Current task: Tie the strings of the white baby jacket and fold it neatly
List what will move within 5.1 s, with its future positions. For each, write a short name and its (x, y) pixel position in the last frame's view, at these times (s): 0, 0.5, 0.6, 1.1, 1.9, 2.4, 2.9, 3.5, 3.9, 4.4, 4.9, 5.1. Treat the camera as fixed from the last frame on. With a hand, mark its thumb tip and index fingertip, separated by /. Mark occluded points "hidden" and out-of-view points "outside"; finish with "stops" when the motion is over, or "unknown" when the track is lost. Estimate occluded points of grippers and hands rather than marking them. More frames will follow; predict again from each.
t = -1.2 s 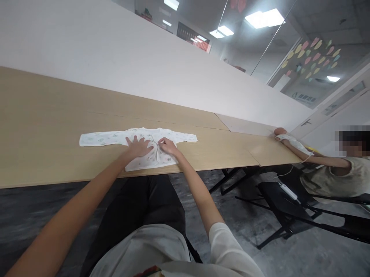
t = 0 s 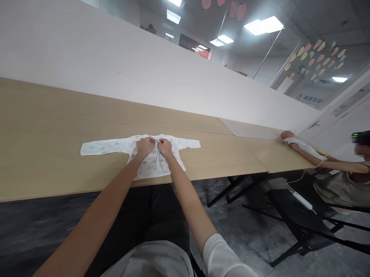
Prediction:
left hand: (153, 142)/(155, 142) (154, 141)/(155, 141) (153, 141)/(155, 141) (153, 140)/(154, 141) (150, 143)/(150, 144) (154, 148)/(156, 150) (156, 149)/(156, 149) (155, 149)/(156, 149) (155, 147)/(156, 147) (154, 148)/(156, 147) (152, 149)/(154, 148) (152, 153)/(152, 154)
right hand: (160, 143)/(156, 142) (159, 141)/(155, 142) (159, 142)/(155, 143) (155, 143)/(155, 144) (158, 143)/(155, 142) (156, 149)/(155, 147) (159, 149)/(156, 145) (161, 149)/(156, 144) (158, 149)/(155, 144) (159, 148)/(156, 144) (158, 149)/(155, 149) (156, 152)/(157, 155)

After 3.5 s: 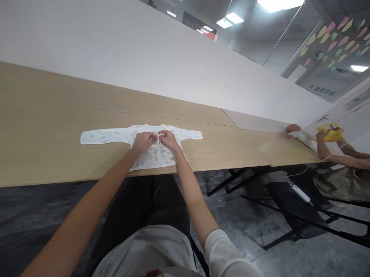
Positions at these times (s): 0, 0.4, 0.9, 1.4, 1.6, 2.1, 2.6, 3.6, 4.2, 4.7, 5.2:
left hand: (156, 139)/(157, 139) (156, 137)/(158, 137) (155, 138)/(157, 137) (153, 139)/(155, 138) (153, 143)/(154, 144) (158, 148)/(159, 149) (158, 147)/(158, 148) (156, 148)/(157, 149) (156, 148)/(156, 149) (155, 148)/(157, 144) (157, 147)/(161, 145)
right hand: (162, 139)/(157, 134) (159, 139)/(156, 134) (160, 139)/(157, 134) (160, 139)/(157, 139) (157, 143)/(159, 146) (161, 146)/(160, 149) (160, 146)/(159, 146) (159, 150)/(160, 146) (160, 149)/(161, 145) (161, 148)/(160, 144) (160, 149)/(160, 148)

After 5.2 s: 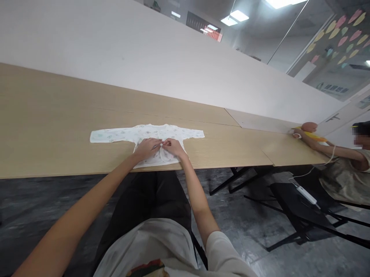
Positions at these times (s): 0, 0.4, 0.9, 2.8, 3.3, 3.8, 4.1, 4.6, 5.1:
left hand: (161, 145)/(164, 144) (159, 141)/(161, 141) (163, 143)/(163, 136) unknown
right hand: (163, 147)/(164, 146) (160, 164)/(157, 165) (163, 164)/(160, 166) (191, 147)/(190, 150) (199, 155)/(193, 151) (196, 155)/(191, 150) (196, 154)/(191, 149) (212, 157)/(204, 150) (213, 150)/(213, 150)

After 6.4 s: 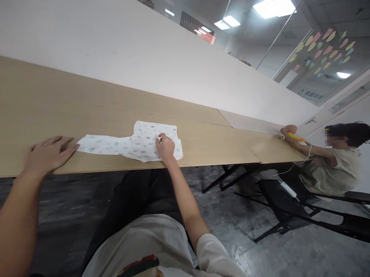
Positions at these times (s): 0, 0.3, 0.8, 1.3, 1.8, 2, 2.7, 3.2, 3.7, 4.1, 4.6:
left hand: (78, 142)/(72, 138) (77, 142)/(70, 138) (77, 143)/(71, 138) (77, 142)/(71, 138) (86, 136)/(83, 135) (106, 121)/(99, 117) (166, 146)/(171, 141) (150, 152)/(152, 148) (133, 152)/(139, 150) (133, 155)/(139, 152) (121, 154)/(128, 152)
right hand: (158, 139)/(157, 137) (149, 141)/(149, 139) (145, 145)/(143, 144) (140, 148)/(140, 149) (147, 144)/(145, 147) (160, 139)/(157, 141) (167, 141)/(164, 139) (165, 144)/(164, 137) (167, 146)/(162, 142) (168, 147)/(164, 147) (182, 150)/(176, 148)

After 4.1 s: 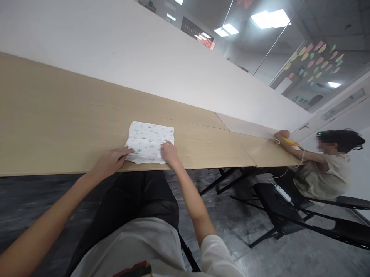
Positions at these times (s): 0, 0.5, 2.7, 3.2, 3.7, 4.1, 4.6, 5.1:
left hand: (128, 155)/(134, 153) (115, 154)/(122, 152) (132, 127)/(131, 127) (130, 130)/(129, 125) (129, 131)/(128, 127) (130, 131)/(128, 131) stops
right hand: (164, 149)/(160, 148) (178, 151)/(172, 150) (171, 133)/(171, 136) (171, 133)/(171, 134) (171, 136)/(170, 134) (172, 135)/(171, 136) (175, 133)/(172, 134) (171, 135)/(169, 135)

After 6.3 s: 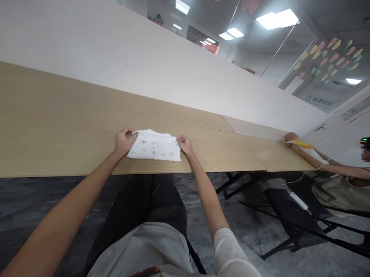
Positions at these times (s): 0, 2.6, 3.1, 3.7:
left hand: (136, 134)/(134, 134) (101, 129)/(92, 133) (152, 134)/(153, 134) (159, 137)/(159, 137)
right hand: (176, 138)/(178, 140) (201, 134)/(202, 133) (166, 133)/(164, 134) (162, 137)/(158, 136)

